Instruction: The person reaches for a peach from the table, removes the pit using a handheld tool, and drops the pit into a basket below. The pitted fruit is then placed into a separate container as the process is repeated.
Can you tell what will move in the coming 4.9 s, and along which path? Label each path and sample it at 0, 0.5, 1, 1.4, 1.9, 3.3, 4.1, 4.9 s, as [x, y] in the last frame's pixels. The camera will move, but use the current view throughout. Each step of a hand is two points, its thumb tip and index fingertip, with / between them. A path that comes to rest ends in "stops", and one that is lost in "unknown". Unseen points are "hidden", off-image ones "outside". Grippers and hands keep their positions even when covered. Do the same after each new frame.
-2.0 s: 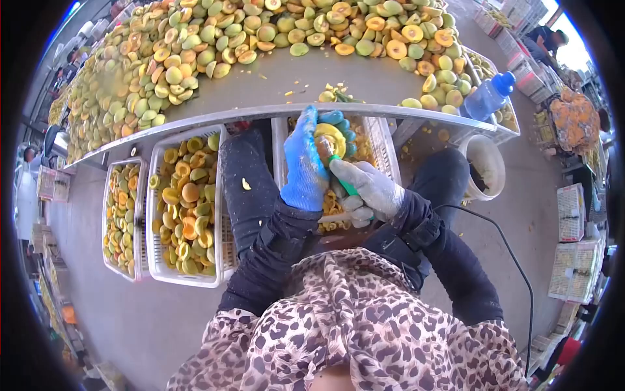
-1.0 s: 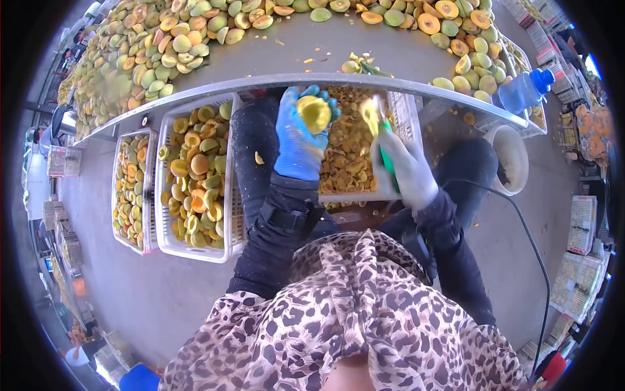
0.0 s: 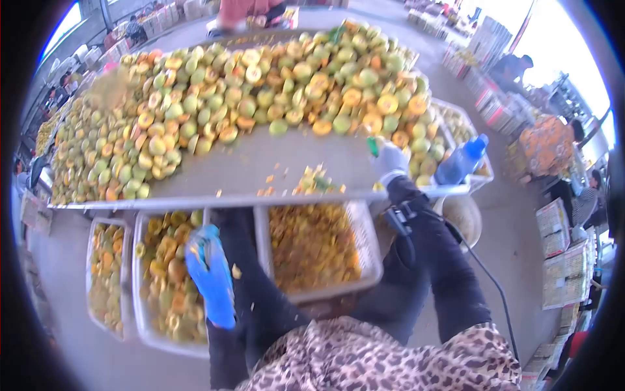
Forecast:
green-handled pitting tool: [373, 146] [356, 122] [312, 188] [319, 256] [321, 269] [333, 253] [335, 272] [347, 309]
orange-fleshed peach half: hidden hidden [299, 201] [301, 246] [299, 258] [309, 245] [331, 259] [335, 282]
left hand: [210, 241]/[211, 232] [270, 210]/[272, 204] [276, 200]/[294, 185] [268, 233]/[299, 216] [294, 245]/[300, 216] [293, 231]/[311, 207] [309, 223]/[343, 239] [329, 256]/[357, 264]
right hand: [369, 153]/[377, 146] [355, 128]/[363, 121] [305, 202]/[318, 182] [315, 265]/[329, 258] [318, 277]/[332, 268] [331, 264]/[328, 266] [332, 278]/[324, 290] [347, 286]/[342, 324]

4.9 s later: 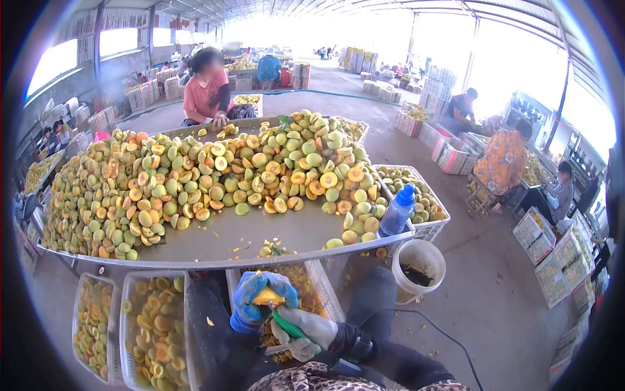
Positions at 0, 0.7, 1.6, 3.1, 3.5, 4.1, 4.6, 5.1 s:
green-handled pitting tool: [285, 324] [287, 309] [307, 286] [263, 298] [269, 303] [276, 316] [276, 283] [304, 271]
orange-fleshed peach half: [268, 297] [263, 264] [169, 305] hidden hidden hidden hidden hidden
yellow-green peach half: hidden hidden hidden [248, 288] [253, 295] [263, 292] [260, 290] hidden
left hand: [260, 277]/[283, 285] [248, 248]/[268, 251] [197, 306]/[195, 305] [225, 274]/[240, 270] [233, 275]/[251, 280] [245, 272]/[265, 279] [266, 296]/[250, 274] [172, 296]/[172, 292]
right hand: [282, 306]/[283, 337] [281, 301]/[288, 319] [300, 288]/[316, 285] [261, 302]/[268, 301] [264, 310]/[274, 309] [268, 303]/[277, 326] [276, 288]/[285, 286] [296, 273]/[304, 266]

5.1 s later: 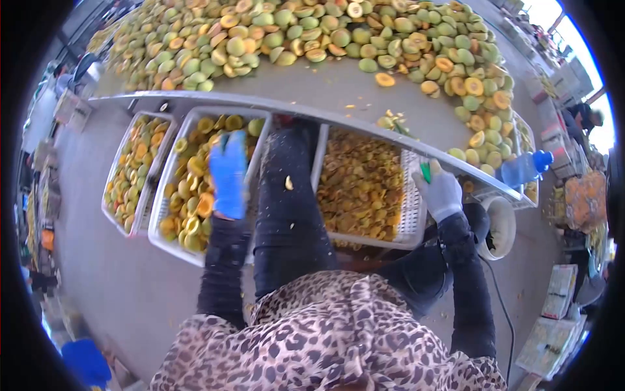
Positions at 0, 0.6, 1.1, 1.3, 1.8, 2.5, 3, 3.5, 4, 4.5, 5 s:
green-handled pitting tool: [426, 171] [366, 76] [368, 162] [371, 181] [403, 186] [477, 107] [466, 84] [442, 91] [419, 103] [401, 144] [388, 154]
orange-fleshed peach half: [385, 79] [364, 78] [353, 145] [363, 165] [359, 158] hidden hidden hidden hidden hidden hidden
left hand: [248, 143]/[250, 137] [303, 101]/[320, 98] [329, 118]/[358, 119] [336, 130]/[368, 140] [349, 131]/[368, 139] [228, 146]/[230, 139] [320, 101]/[328, 99] [349, 127]/[362, 127] [315, 94]/[326, 91] [343, 91]/[339, 85] [360, 105]/[380, 106]
right hand: [418, 169]/[427, 165] [364, 88]/[367, 75] [359, 170]/[371, 173] [365, 187]/[367, 192] [392, 189]/[395, 203] [470, 110]/[478, 108] [460, 91]/[468, 89] [437, 98]/[444, 96] [409, 112]/[416, 114] [398, 145]/[403, 140] [385, 158]/[386, 166]

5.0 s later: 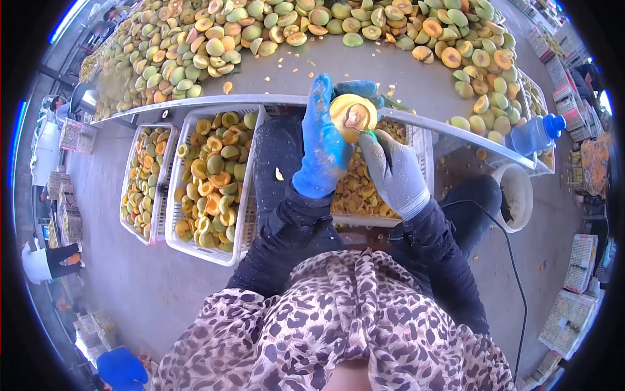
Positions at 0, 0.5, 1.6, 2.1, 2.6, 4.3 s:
green-handled pitting tool: [368, 135] [403, 142] [362, 198] [369, 193] [391, 226] [416, 158]
yellow peach half: [353, 116] [381, 142] [349, 179] [359, 171] [383, 191] [258, 174]
left hand: [325, 88]/[354, 84] [353, 115]/[386, 114] [336, 145]/[372, 140] [335, 130]/[365, 143] [381, 150]/[405, 172] [251, 171]/[251, 162]
right hand: [363, 140]/[368, 147] [398, 156]/[391, 170] [357, 223]/[355, 195] [363, 223]/[357, 200] [393, 199]/[388, 242] [412, 155]/[426, 149]

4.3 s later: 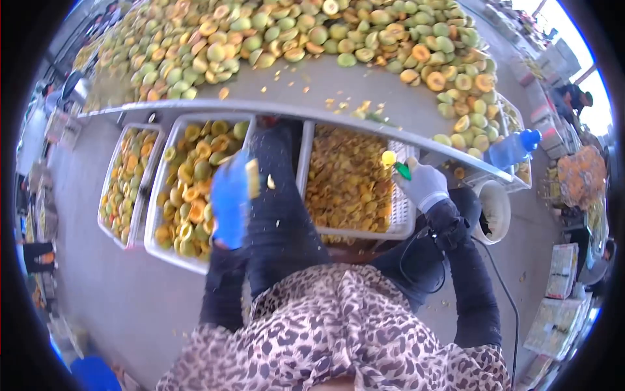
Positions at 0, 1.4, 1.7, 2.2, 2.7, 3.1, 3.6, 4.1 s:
green-handled pitting tool: [402, 170] [364, 211] [361, 220] [370, 222] [357, 166] [368, 214] [402, 205] [362, 170]
orange-fleshed peach half: hidden [243, 64] [243, 67] [288, 92] [343, 151] [367, 175] [315, 148] [345, 171]
peach pit: hidden hidden hidden [292, 94] [347, 157] [370, 164] [398, 173] hidden
left hand: [247, 174]/[247, 165] [240, 71]/[224, 66] [244, 63]/[231, 67] [272, 79]/[286, 79] [329, 127]/[350, 118] [363, 144]/[385, 159] [307, 125]/[329, 123] [347, 167]/[347, 152]
right hand: [398, 167]/[411, 163] [364, 202]/[372, 199] [361, 208]/[366, 207] [370, 221]/[376, 217] [357, 174]/[353, 174] [367, 193]/[360, 220] [403, 183]/[390, 214] [371, 175]/[376, 176]

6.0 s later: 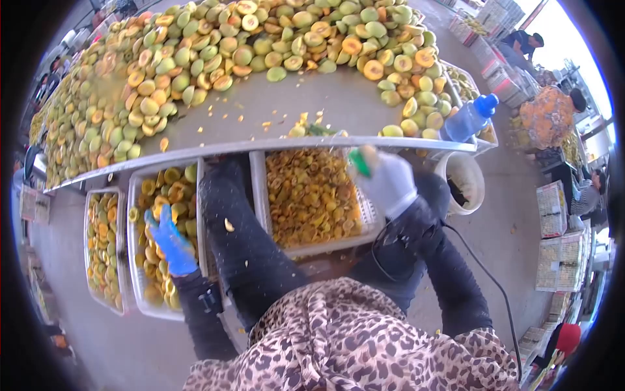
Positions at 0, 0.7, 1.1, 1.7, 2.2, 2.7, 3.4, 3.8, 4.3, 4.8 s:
green-handled pitting tool: [358, 161] [355, 74] [332, 144] [313, 213] [334, 249] [346, 183] [361, 154] [346, 67] [310, 139] [310, 205]
pale yellow peach half: hidden hidden [288, 146] [300, 194] [314, 214] [291, 187] [181, 199] hidden hidden hidden
pale green peach half: hidden hidden [351, 73] [351, 73] [351, 73] [351, 73] [351, 73] [322, 104] [288, 145] [292, 178]
peach pit: hidden hidden [290, 146] [301, 202] [319, 190] [331, 181] hidden hidden hidden hidden
left hand: [173, 218]/[162, 206] [236, 142]/[242, 131] [262, 139]/[282, 126] [280, 177]/[300, 161] [305, 180]/[326, 184] [264, 168]/[277, 162] [167, 186]/[169, 177] [228, 151]/[235, 143] [253, 135]/[271, 121] [255, 173]/[294, 169]
right hand: [356, 161]/[367, 154] [350, 82]/[356, 76] [316, 149]/[332, 141] [312, 218]/[311, 229] [319, 223]/[330, 256] [339, 190]/[347, 189] [352, 157]/[363, 149] [338, 73]/[352, 62] [294, 155]/[308, 134] [303, 215]/[322, 206]

